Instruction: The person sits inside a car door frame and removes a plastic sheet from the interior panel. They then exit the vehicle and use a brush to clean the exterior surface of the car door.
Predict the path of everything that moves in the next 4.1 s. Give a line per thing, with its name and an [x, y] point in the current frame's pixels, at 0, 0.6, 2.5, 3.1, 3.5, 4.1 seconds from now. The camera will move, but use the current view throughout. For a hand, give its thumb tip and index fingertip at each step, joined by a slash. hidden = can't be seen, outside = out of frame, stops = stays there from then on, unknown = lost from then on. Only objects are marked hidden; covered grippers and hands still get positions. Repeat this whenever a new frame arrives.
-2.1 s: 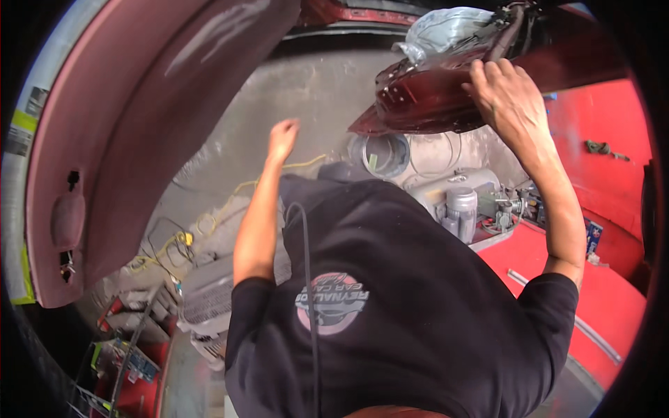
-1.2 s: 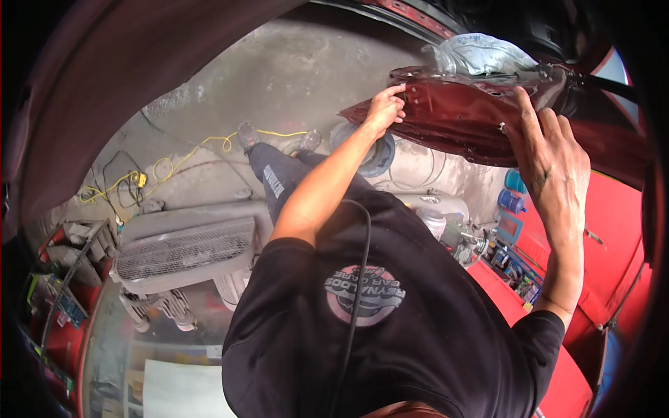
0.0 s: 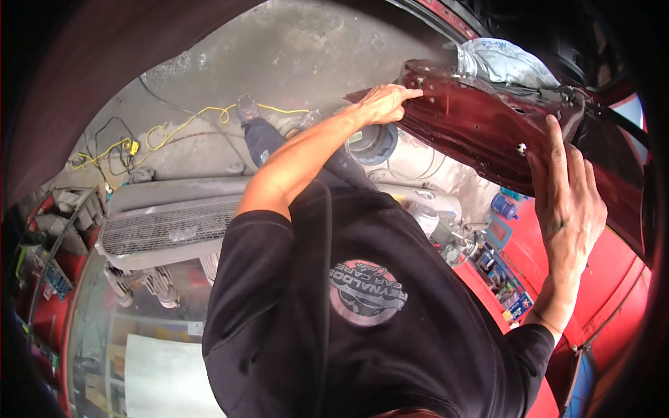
maroon front car door: [502, 125] [500, 127] [579, 61] [588, 89] [628, 112] [622, 126]
left hand: [395, 107]/[422, 91] [416, 111]/[419, 93] [226, 133]/[225, 124] unknown

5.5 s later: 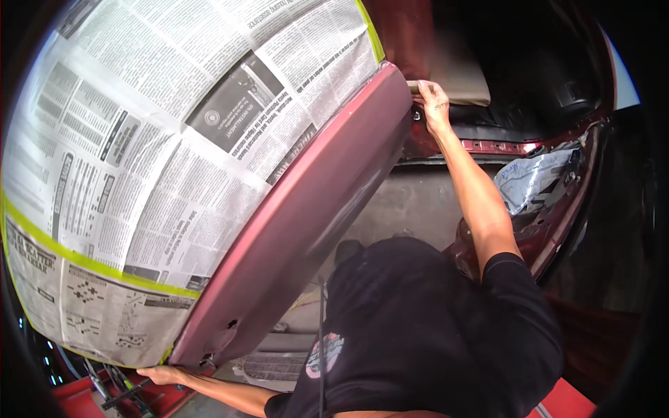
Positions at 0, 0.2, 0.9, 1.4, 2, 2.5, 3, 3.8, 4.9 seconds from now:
maroon front car door: [554, 214] [554, 214] [554, 214] [554, 214] [554, 214] [554, 214] [554, 214] [574, 181] [569, 252]
maroon rear car door: [282, 214] [286, 215] [291, 208] [296, 218] [301, 225] [291, 202] [264, 191] [257, 178] [264, 195]
wooden-handled brush: [413, 86] [400, 62] [396, 61] [386, 56] outside outside [557, 237] [498, 217] [491, 370]
left hand: [136, 366]/[146, 359] [139, 371]/[146, 363] [139, 367]/[148, 361] [147, 378]/[153, 373] [148, 377]/[151, 372] [143, 356]/[143, 353] [132, 331]/[130, 329] [117, 285]/[116, 290] [414, 265]/[411, 248]
right hand: [421, 82]/[417, 82] [412, 59]/[411, 61] [405, 56]/[406, 60] [393, 50]/[397, 55] outside [543, 31]/[528, 19] [597, 199]/[618, 178] [567, 167]/[580, 127] [514, 290]/[530, 256]

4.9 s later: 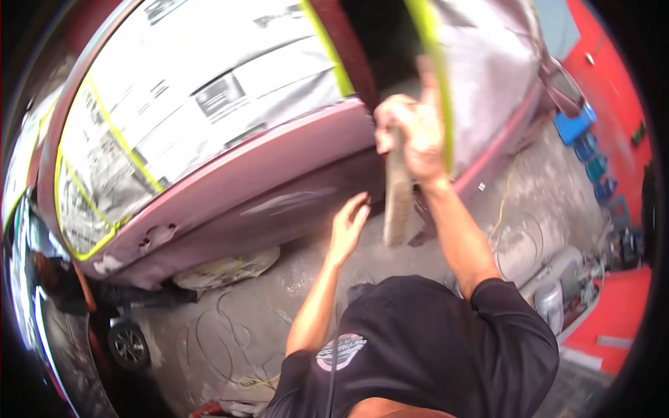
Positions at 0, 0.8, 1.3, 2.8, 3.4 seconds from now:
maroon front car door: [507, 141] [468, 123] [459, 118] stops
wooden-handled brush: [396, 188] [508, 279] [515, 270] [353, 267] [350, 245]
left hand: [361, 211]/[360, 201] [357, 96]/[348, 88] [362, 150]/[359, 157] [369, 283]/[373, 281] [345, 301]/[345, 292]
right hand: [388, 116]/[386, 88] [511, 221]/[508, 196] [521, 212]/[520, 191] [381, 278]/[378, 266] [363, 265]/[364, 255]

